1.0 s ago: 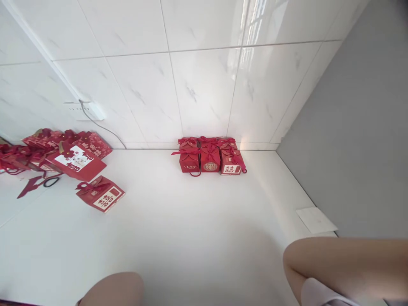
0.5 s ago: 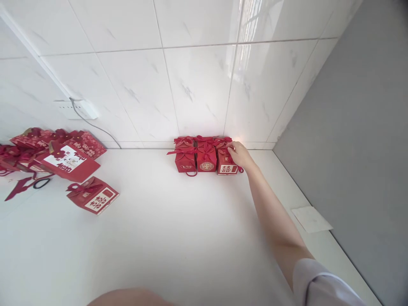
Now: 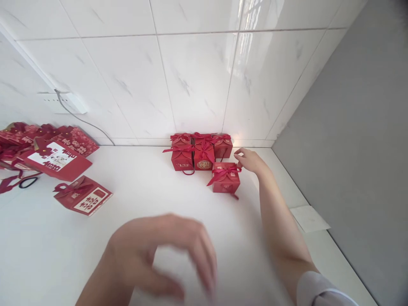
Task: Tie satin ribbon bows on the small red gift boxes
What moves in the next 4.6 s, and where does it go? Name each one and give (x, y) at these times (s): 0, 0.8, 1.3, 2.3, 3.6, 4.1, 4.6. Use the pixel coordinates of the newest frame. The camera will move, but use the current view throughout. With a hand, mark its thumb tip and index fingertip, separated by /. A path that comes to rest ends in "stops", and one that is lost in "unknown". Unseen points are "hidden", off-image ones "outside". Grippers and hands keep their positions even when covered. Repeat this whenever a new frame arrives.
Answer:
small red gift box with satin ribbon: (226, 178) (197, 188) (194, 191) (194, 196) (190, 198) (191, 201) (191, 202)
left hand: (201, 257)/(219, 254) (184, 185)/(182, 187) (182, 184)/(177, 188) (151, 200)/(143, 203) (183, 186)/(173, 196) (184, 196)/(174, 204) (181, 193)/(171, 200)
right hand: (236, 156)/(234, 157) (205, 178)/(205, 178) (209, 175)/(207, 177) (241, 182)/(235, 180) (202, 188)/(200, 186) (197, 190)/(203, 199) (201, 193)/(209, 198)

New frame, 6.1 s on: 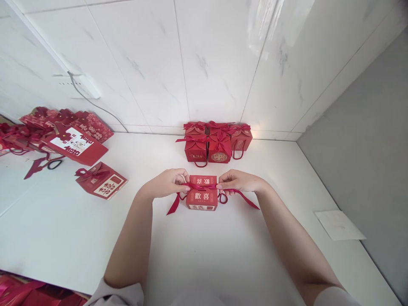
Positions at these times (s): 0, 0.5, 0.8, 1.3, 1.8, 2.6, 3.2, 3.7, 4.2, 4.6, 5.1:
left hand: (192, 189)/(187, 189) (194, 195)/(194, 196) (196, 193)/(193, 197) (200, 181)/(198, 185) (204, 185)/(206, 182) (206, 184)/(207, 186) (206, 185)/(199, 182) (203, 181)/(198, 182) (203, 180)/(197, 181) (204, 183)/(200, 182) (202, 184)/(207, 186)
right hand: (218, 188)/(224, 193) (218, 187)/(223, 194) (217, 186)/(222, 193) (218, 184)/(219, 186) (211, 182)/(205, 181) (208, 185)/(201, 179) (208, 181)/(205, 178) (207, 182)/(208, 182) (208, 183)/(204, 187) (210, 183)/(205, 188) (211, 183)/(211, 182)

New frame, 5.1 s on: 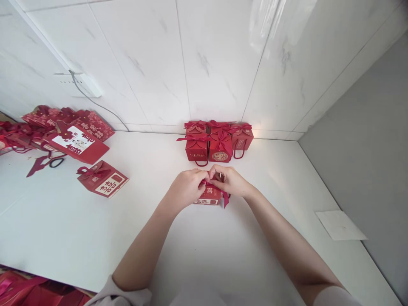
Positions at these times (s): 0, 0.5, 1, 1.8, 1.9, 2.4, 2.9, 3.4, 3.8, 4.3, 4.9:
left hand: (203, 183)/(208, 185) (200, 183)/(204, 187) (201, 184)/(202, 186) (202, 187)/(197, 185) (203, 187)/(197, 187) (199, 182)/(194, 189) (188, 181)/(190, 182) (191, 185)/(196, 183) (199, 191)/(198, 186) (199, 188)/(198, 188) (198, 186)/(202, 173)
right hand: (211, 182)/(212, 181) (209, 175)/(207, 178) (208, 182)/(204, 181) (208, 185)/(207, 186) (209, 185)/(208, 186) (214, 179)/(218, 183) (219, 180)/(218, 182) (214, 183)/(214, 183) (212, 185)/(214, 190) (212, 179)/(213, 182) (195, 200)/(194, 205)

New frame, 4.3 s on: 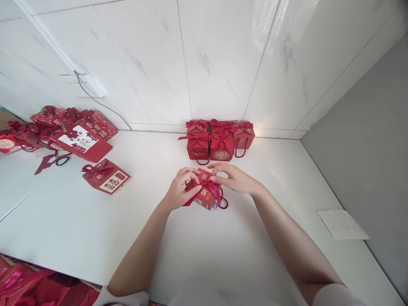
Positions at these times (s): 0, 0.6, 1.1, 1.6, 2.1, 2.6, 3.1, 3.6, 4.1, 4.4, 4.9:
small red gift box with satin ribbon: (205, 189) (207, 183) (207, 186) (206, 188) (207, 189) (206, 192) (205, 194) (203, 192) (202, 191) (202, 191) (197, 189)
left hand: (199, 186)/(199, 185) (199, 184)/(203, 171) (196, 181)/(201, 174) (200, 186)/(197, 187) (202, 187)/(199, 192) (198, 180)/(198, 192) (199, 186)/(191, 194) (193, 181)/(188, 190) (191, 181)/(189, 190) (190, 181)/(185, 191) (186, 177)/(186, 188)
right hand: (212, 177)/(214, 180) (196, 198)/(195, 203) (206, 225)/(208, 227) (219, 179)/(217, 183) (213, 178)/(214, 181) (212, 182)/(212, 189) (213, 187)/(213, 193) (211, 185)/(213, 191) (210, 183)/(212, 190) (210, 183)/(211, 191) (192, 195)/(196, 191)

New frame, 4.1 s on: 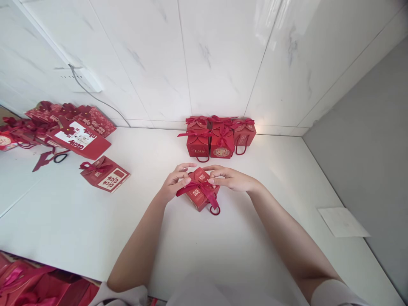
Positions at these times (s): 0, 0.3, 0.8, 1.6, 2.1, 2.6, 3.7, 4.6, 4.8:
left hand: (191, 178)/(188, 188) (189, 179)/(185, 188) (186, 175)/(185, 186) (194, 181)/(182, 181) (187, 173)/(192, 180) (197, 183)/(197, 183) (202, 186)/(201, 186) (201, 186)/(200, 186) (194, 182)/(196, 184)
right hand: (210, 180)/(211, 188) (210, 181)/(211, 188) (191, 193)/(196, 189) (200, 194)/(194, 191) (210, 216)/(205, 213) (206, 188)/(214, 188) (209, 182)/(208, 184) (210, 177)/(213, 186) (211, 179)/(211, 185)

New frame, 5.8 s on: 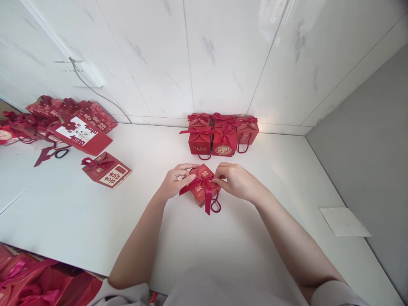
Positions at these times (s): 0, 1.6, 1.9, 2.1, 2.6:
small red gift box with satin ribbon: (203, 185) (203, 183) (205, 176) (202, 172) (194, 166)
left hand: (195, 176)/(192, 186) (194, 201)/(198, 164) unknown
right hand: (216, 179)/(220, 183) (226, 182)/(225, 179) (225, 175)/(214, 168) (222, 166)/(211, 155) (217, 166)/(209, 157)

